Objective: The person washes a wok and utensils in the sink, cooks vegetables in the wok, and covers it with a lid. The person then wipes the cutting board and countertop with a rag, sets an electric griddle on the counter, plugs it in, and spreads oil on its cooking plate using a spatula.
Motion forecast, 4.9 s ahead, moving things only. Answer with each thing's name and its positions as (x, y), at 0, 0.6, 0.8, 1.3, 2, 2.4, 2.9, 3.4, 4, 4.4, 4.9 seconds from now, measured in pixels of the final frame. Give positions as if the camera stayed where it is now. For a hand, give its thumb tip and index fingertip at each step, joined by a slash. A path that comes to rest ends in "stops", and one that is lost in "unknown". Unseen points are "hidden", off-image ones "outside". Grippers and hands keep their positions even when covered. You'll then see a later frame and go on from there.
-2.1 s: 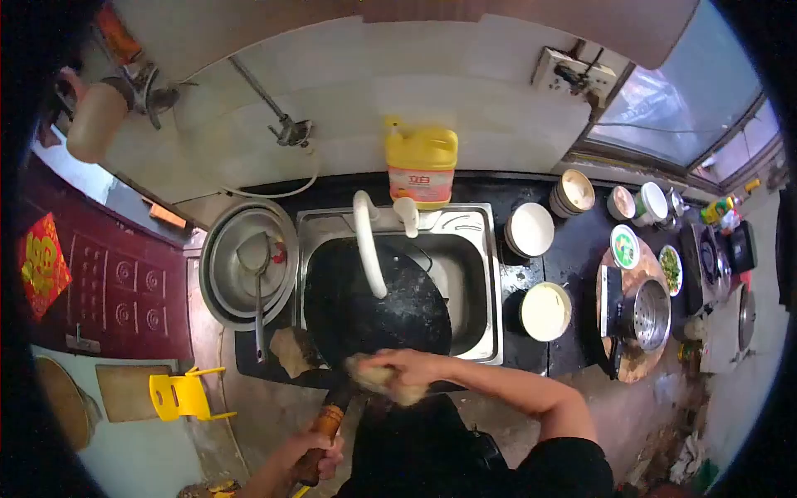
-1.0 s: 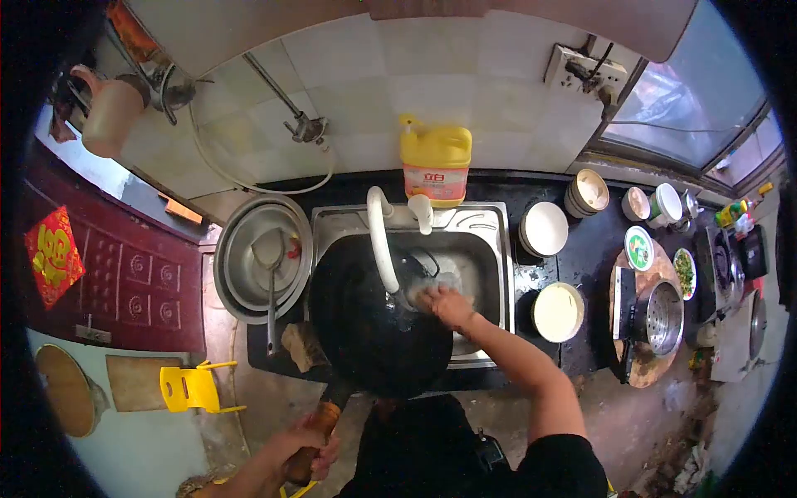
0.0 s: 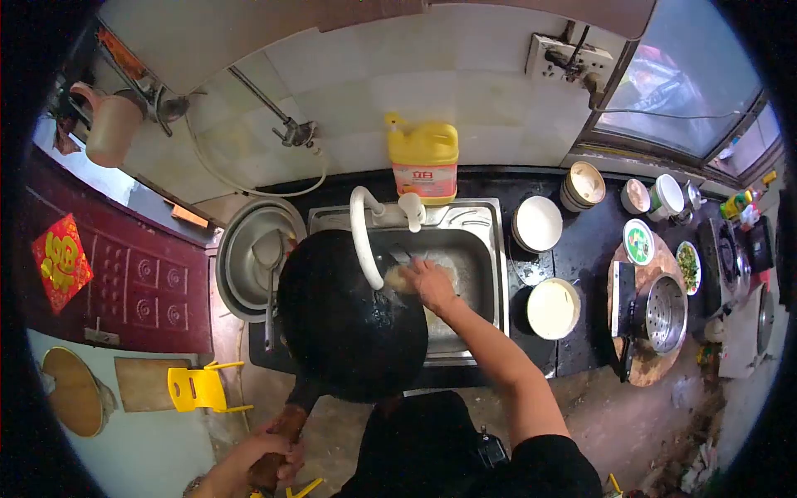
black wok with wooden handle: (351, 316) (311, 321) (302, 337) (347, 445) (644, 424) (735, 327) (745, 261) (741, 247) stops
left hand: (294, 448)/(295, 434) (289, 479)/(281, 448) (289, 488)/(280, 457) outside outside (711, 427)/(712, 424) (750, 311)/(748, 312) (744, 292)/(743, 294) (718, 353)/(712, 362) (491, 466)/(497, 461) (276, 367)/(270, 365)
right hand: (417, 284)/(402, 267) (425, 258)/(418, 230) (432, 294)/(427, 273) outside outside (704, 442)/(697, 433) (751, 323)/(749, 324) (743, 301)/(742, 302) (714, 367)/(707, 369) (562, 444)/(554, 442) (453, 405)/(448, 401)

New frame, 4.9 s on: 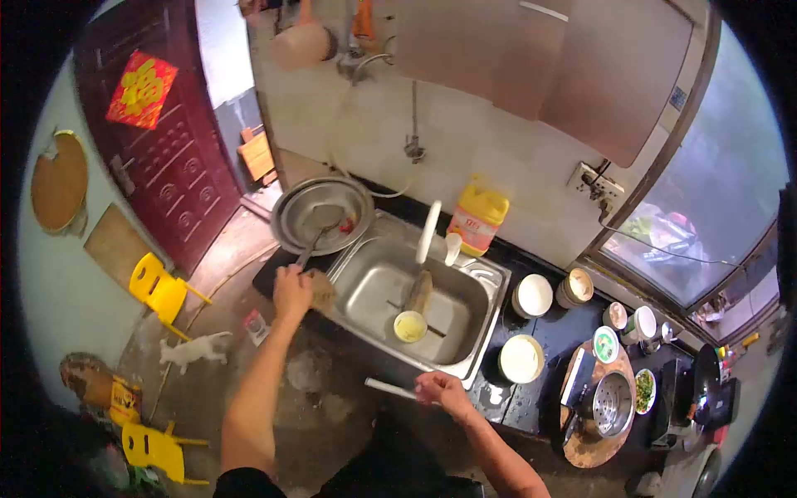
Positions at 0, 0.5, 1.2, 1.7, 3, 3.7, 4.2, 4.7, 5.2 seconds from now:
beige dishwashing cloth: (421, 291) (421, 291) (421, 287) (450, 266) (441, 292) (422, 294) (419, 306) (415, 301) (404, 307)
metal spatula with red handle: (318, 232) (324, 215) (382, 309) (399, 296) (393, 310) (429, 288) (421, 292) (406, 298) (407, 306)
left hand: (305, 276)/(299, 273) (309, 257)/(304, 252) (348, 343)/(349, 337) (366, 325)/(371, 321) (369, 328)/(367, 318) (394, 286)/(399, 281) (396, 295)/(405, 288) (381, 283)/(397, 273) (335, 256)/(356, 245)
right hand: (424, 381)/(419, 381) (448, 276)/(447, 276) (425, 293)/(431, 283) (449, 278)/(460, 256) (422, 282)/(426, 264) (435, 280)/(439, 284) (429, 291)/(424, 293) (418, 287)/(415, 290) (405, 295)/(406, 298)

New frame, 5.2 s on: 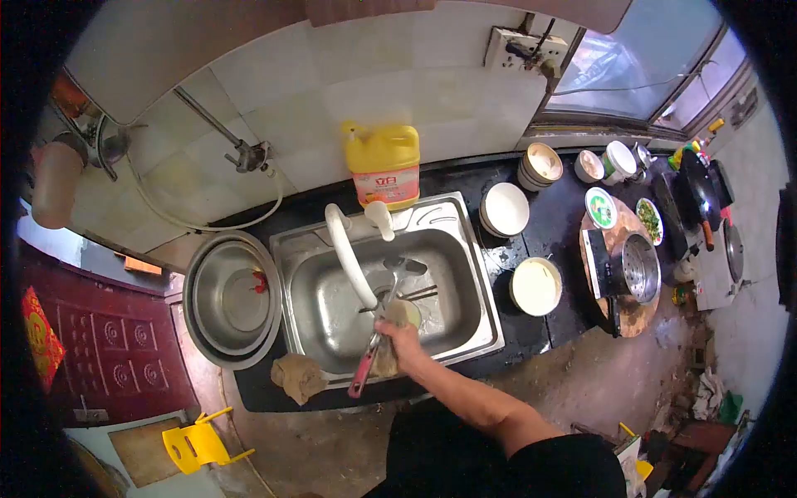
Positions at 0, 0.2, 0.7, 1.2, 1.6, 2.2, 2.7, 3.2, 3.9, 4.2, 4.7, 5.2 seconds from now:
beige dishwashing cloth: (390, 342) (375, 351) (362, 366) (370, 365) (417, 334) (390, 318) (391, 336) (427, 325) (429, 310) stops
metal spatula with red handle: (384, 311) (380, 306) (371, 309) (376, 311) (394, 280) (379, 300) (372, 314) (366, 311) (330, 308) (310, 309) (183, 258) hidden
left hand: (308, 461)/(311, 431) (310, 456)/(312, 424) (311, 447)/(313, 414) (345, 330)/(341, 322) (390, 298)/(390, 302) (370, 324)/(372, 307) (388, 311)/(374, 300) (378, 301)/(378, 289) (341, 308)/(337, 301) (318, 300)/(330, 300) (214, 311)/(225, 310) (43, 219)/(57, 221)
right hand: (379, 323)/(380, 320) (364, 334)/(369, 327) (350, 351)/(356, 344) (357, 354)/(361, 344) (409, 318)/(428, 304) (394, 279)/(394, 279) (397, 296)/(389, 298) (428, 297)/(434, 285) (382, 273)/(372, 241) (395, 279)/(382, 251) (387, 327)/(375, 310) (334, 354)/(344, 344)

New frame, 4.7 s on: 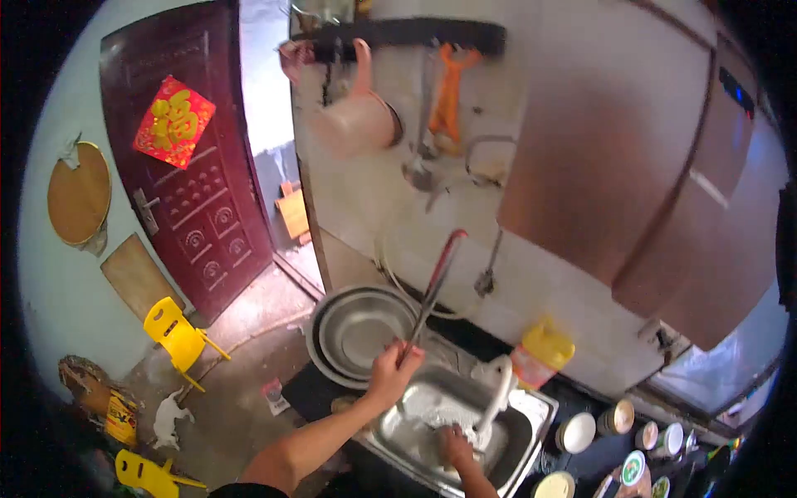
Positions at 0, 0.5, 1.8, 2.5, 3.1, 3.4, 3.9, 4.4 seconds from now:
metal spatula with red handle: (427, 305) (371, 104) hidden hidden hidden hidden hidden hidden
left hand: (418, 350)/(415, 354) (363, 150)/(363, 165) (457, 453)/(465, 440) unknown
right hand: (442, 447)/(445, 431) (411, 432)/(419, 432) outside unknown

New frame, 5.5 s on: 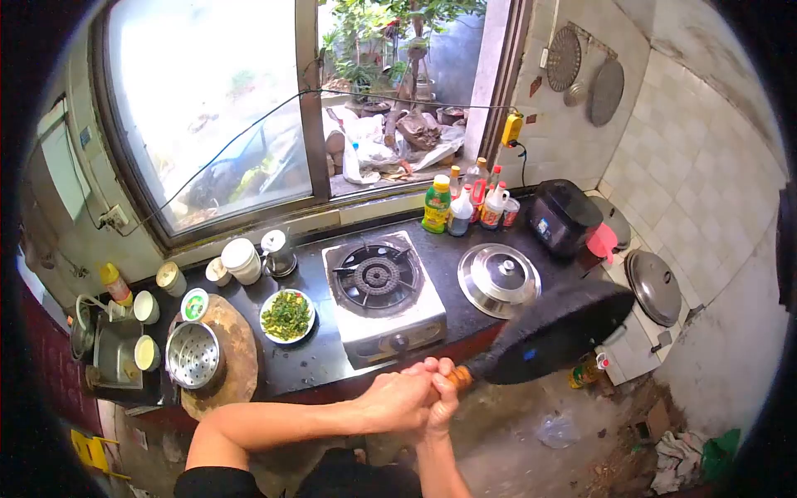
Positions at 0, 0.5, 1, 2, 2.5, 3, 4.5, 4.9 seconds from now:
black wok with wooden handle: (557, 330) (491, 278) (372, 256) (373, 253) (372, 253) (379, 260) stops
white plate of green vegetables: (288, 316) (288, 316) (288, 316) (285, 316) (290, 316) (276, 273) (378, 245) (369, 249)
steel wok lid with knob: (499, 279) (499, 279) (499, 279) (499, 279) (499, 279) (499, 279) (505, 254) (453, 197)
left hand: (429, 410)/(419, 394) (410, 414)/(407, 389) (363, 380)/(365, 369) (276, 337)/(262, 328) (281, 335)/(281, 335) (254, 302)/(256, 293) (347, 264)/(342, 264) (318, 252)/(317, 257)
right hand: (433, 378)/(443, 374) (399, 382)/(401, 376) (339, 354)/(346, 354) (363, 349)/(365, 348) (363, 350)/(363, 348) (408, 328)/(419, 350) (517, 248)/(523, 241) (476, 183)/(485, 173)

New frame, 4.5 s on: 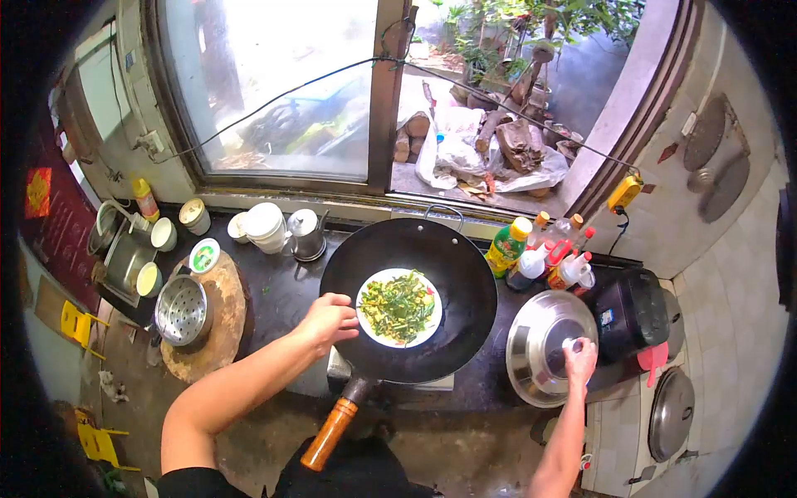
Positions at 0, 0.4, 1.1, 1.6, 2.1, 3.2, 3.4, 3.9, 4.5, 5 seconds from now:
white plate of green vegetables: (398, 308) (383, 313) hidden hidden hidden hidden hidden hidden hidden hidden
steel wok lid with knob: (552, 349) (522, 296) (395, 300) stops
perforated steel steamer basket: (182, 310) (182, 310) (182, 310) (185, 307) (124, 391) hidden hidden hidden hidden hidden
left hand: (354, 310)/(352, 303) (318, 291)/(315, 294) (188, 371)/(188, 378) (175, 334)/(173, 339) (143, 423)/(143, 424) unknown
right hand: (568, 346)/(579, 341) (561, 290)/(579, 278) (404, 285)/(419, 263) (369, 355)/(376, 329) (155, 419)/(157, 415) outside outside/(170, 495) (239, 489)/(241, 483) (209, 364)/(216, 367) (217, 248)/(224, 247)

